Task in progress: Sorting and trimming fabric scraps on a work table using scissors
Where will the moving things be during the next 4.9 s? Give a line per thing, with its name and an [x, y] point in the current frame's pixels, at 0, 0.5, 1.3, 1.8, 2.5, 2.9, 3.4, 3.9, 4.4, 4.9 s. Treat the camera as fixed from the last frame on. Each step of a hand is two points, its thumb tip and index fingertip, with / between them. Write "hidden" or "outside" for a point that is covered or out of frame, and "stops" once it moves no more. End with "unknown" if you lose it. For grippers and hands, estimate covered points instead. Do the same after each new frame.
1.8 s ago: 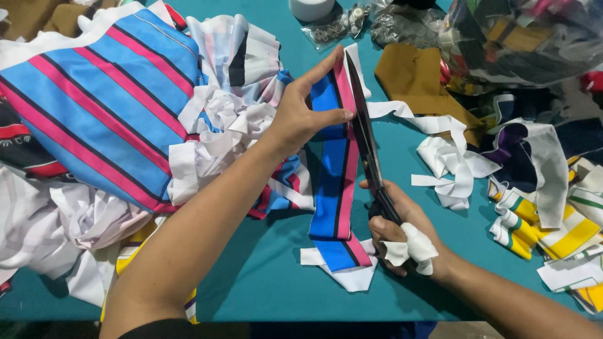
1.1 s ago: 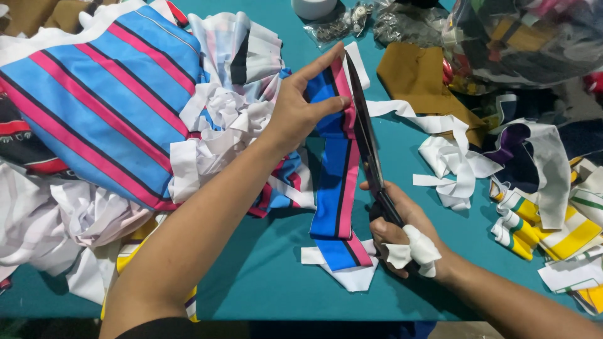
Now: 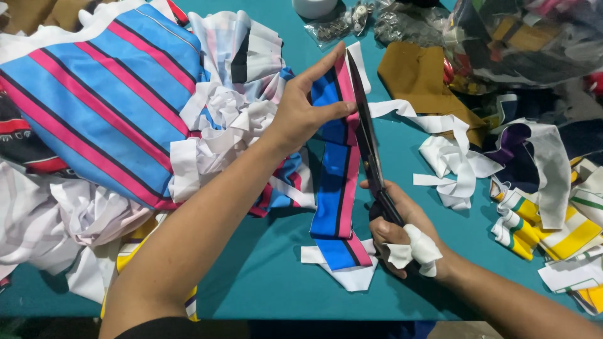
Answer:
left hand: [356, 107]/[342, 45] [357, 109]/[342, 46] [356, 111]/[341, 45] [356, 112]/[342, 46] [357, 116]/[344, 47] [348, 93]/[342, 45] [357, 112]/[341, 45] [359, 116]/[343, 45] [366, 127]/[345, 50] [367, 128]/[344, 48]

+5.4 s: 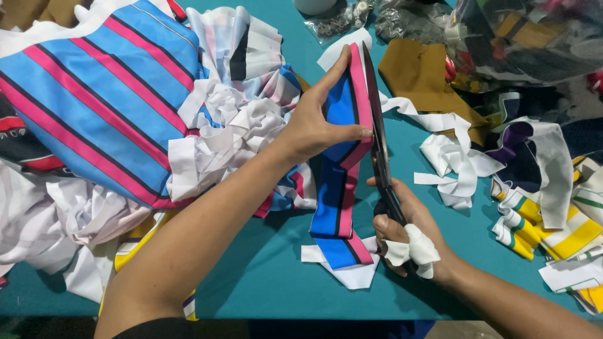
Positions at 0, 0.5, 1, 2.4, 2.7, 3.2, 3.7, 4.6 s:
large black tailor scissors: [381, 162] [380, 163] [380, 163] [420, 143] [448, 124] [452, 140] [461, 142] [461, 142]
blue and pink striped fabric strip: [347, 145] [347, 146] [348, 147] [336, 142] [337, 149] [336, 156] [338, 169] [382, 146]
long white fabric trimming: [430, 121] [430, 121] [430, 121] [430, 121] [430, 121] [430, 121] [430, 121] [391, 111]
left hand: [370, 131]/[347, 48] [372, 130]/[347, 47] [377, 133]/[347, 46] [309, 75]/[313, 44] [324, 83]/[338, 69] [326, 108]/[345, 92] [342, 122]/[364, 118] [414, 145]/[428, 112]
right hand: [375, 216]/[367, 184] [373, 215]/[366, 183] [373, 218]/[366, 184] [419, 201]/[426, 129] [441, 184]/[466, 120] [465, 155]/[500, 95] [446, 159]/[428, 154] [397, 144]/[395, 132]

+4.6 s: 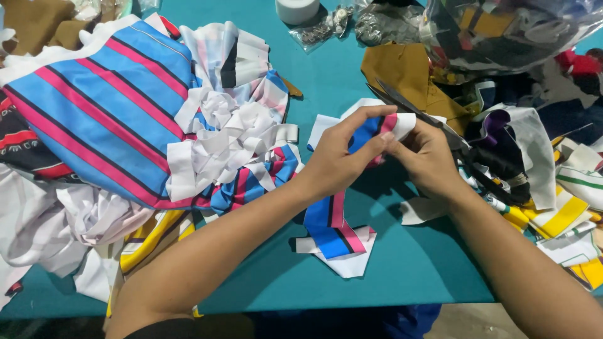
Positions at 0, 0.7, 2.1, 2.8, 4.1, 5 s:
blue and pink striped fabric strip: [365, 141] [369, 141] [334, 218] [352, 175] [374, 178] [358, 177]
long white fabric trimming: [367, 107] [374, 112] [382, 123] [392, 143] [413, 174] [394, 203]
left hand: [390, 137]/[400, 105] [362, 164]/[384, 177] [394, 220]/[429, 187] [365, 127]/[348, 127] [366, 167]/[351, 192] [366, 127]/[362, 100]
right hand: [380, 139]/[379, 128] [384, 133]/[384, 136] [339, 218]/[353, 185] [373, 151]/[391, 172] [408, 123]/[411, 135] [380, 161]/[368, 148]

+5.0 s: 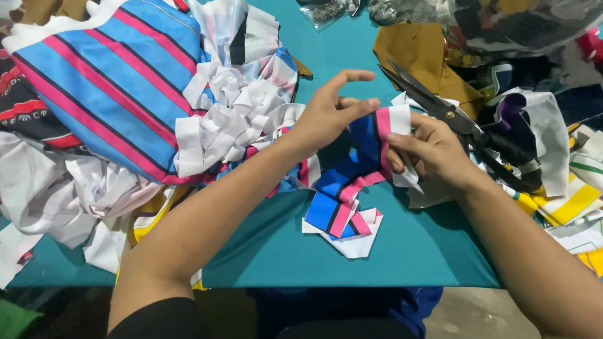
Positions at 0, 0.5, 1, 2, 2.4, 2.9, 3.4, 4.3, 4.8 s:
large black tailor scissors: [455, 119] [455, 119] [455, 119] [448, 113] [442, 91] [368, 126] [362, 115] [461, 83] [417, 76]
blue and pink striped fabric strip: [366, 155] [360, 162] [362, 148] [354, 161] [351, 162] [351, 162] [351, 162] [347, 157] [358, 159]
long white fabric trimming: [405, 171] [401, 140] [383, 114] stops
left hand: [376, 104]/[372, 78] [369, 131]/[378, 123] [352, 94]/[361, 76] [375, 124]/[356, 144] [387, 124]/[393, 121] [355, 88]/[377, 77] [344, 74]/[375, 109] [399, 169]/[380, 150] [346, 108]/[327, 82]
right hand: [389, 140]/[377, 127] [398, 124]/[391, 119] [444, 126]/[475, 90] [445, 130]/[455, 106] [444, 111]/[451, 76] [391, 152]/[392, 121] [442, 154]/[475, 120] [451, 158]/[467, 106] [404, 144]/[405, 108]

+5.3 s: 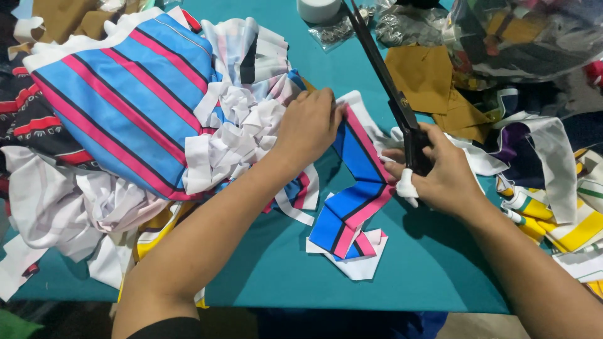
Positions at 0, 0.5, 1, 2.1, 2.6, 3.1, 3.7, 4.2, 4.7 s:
large black tailor scissors: [403, 109] [415, 104] [423, 105] [420, 106] [438, 102] [419, 152] [431, 153] [431, 160] [433, 162]
blue and pink striped fabric strip: [366, 173] [369, 173] [365, 173] [361, 171] [363, 167] [343, 163] [346, 167] [342, 163] [337, 165]
left hand: [340, 111]/[329, 107] [372, 122]/[371, 97] [354, 114]/[379, 109] [344, 111]/[370, 103] [345, 107]/[369, 97] [329, 90]/[342, 75] [339, 103]/[353, 93] [328, 85]/[334, 65] [329, 93]/[347, 81]
right hand: [382, 165]/[401, 124] [388, 160]/[412, 123] [394, 159]/[415, 125] [406, 170]/[425, 118] [431, 172]/[458, 111] [460, 195]/[426, 150] [487, 191]/[442, 159] [483, 198]/[449, 161] [486, 199]/[445, 163]

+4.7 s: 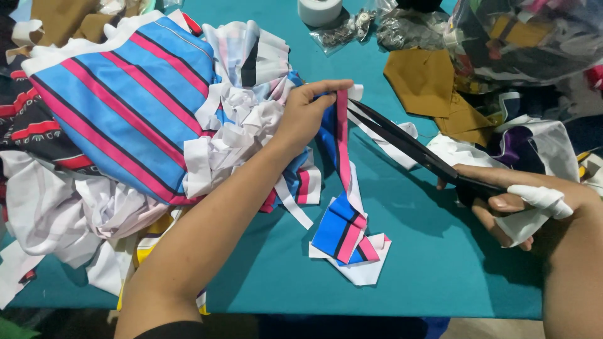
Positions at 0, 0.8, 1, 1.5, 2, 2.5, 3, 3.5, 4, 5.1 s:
large black tailor scissors: [437, 165] [390, 165] [379, 165] [381, 164] stops
blue and pink striped fabric strip: [340, 168] [351, 157] stops
left hand: [332, 95]/[351, 83] [341, 93]/[334, 61] [343, 98]/[337, 59] [350, 104]/[335, 58] [355, 110]/[337, 60] [358, 114]/[341, 60] [357, 114]/[342, 61] [358, 118]/[345, 61] [359, 120]/[346, 63] [362, 124]/[347, 65]
right hand: [491, 202]/[449, 165] [433, 196]/[385, 181] [413, 204]/[374, 186] [405, 206]/[373, 189] [404, 212]/[373, 187] [396, 214]/[375, 191] [386, 214]/[372, 192] [392, 216]/[375, 193] [385, 216]/[373, 195] [382, 213]/[373, 194]

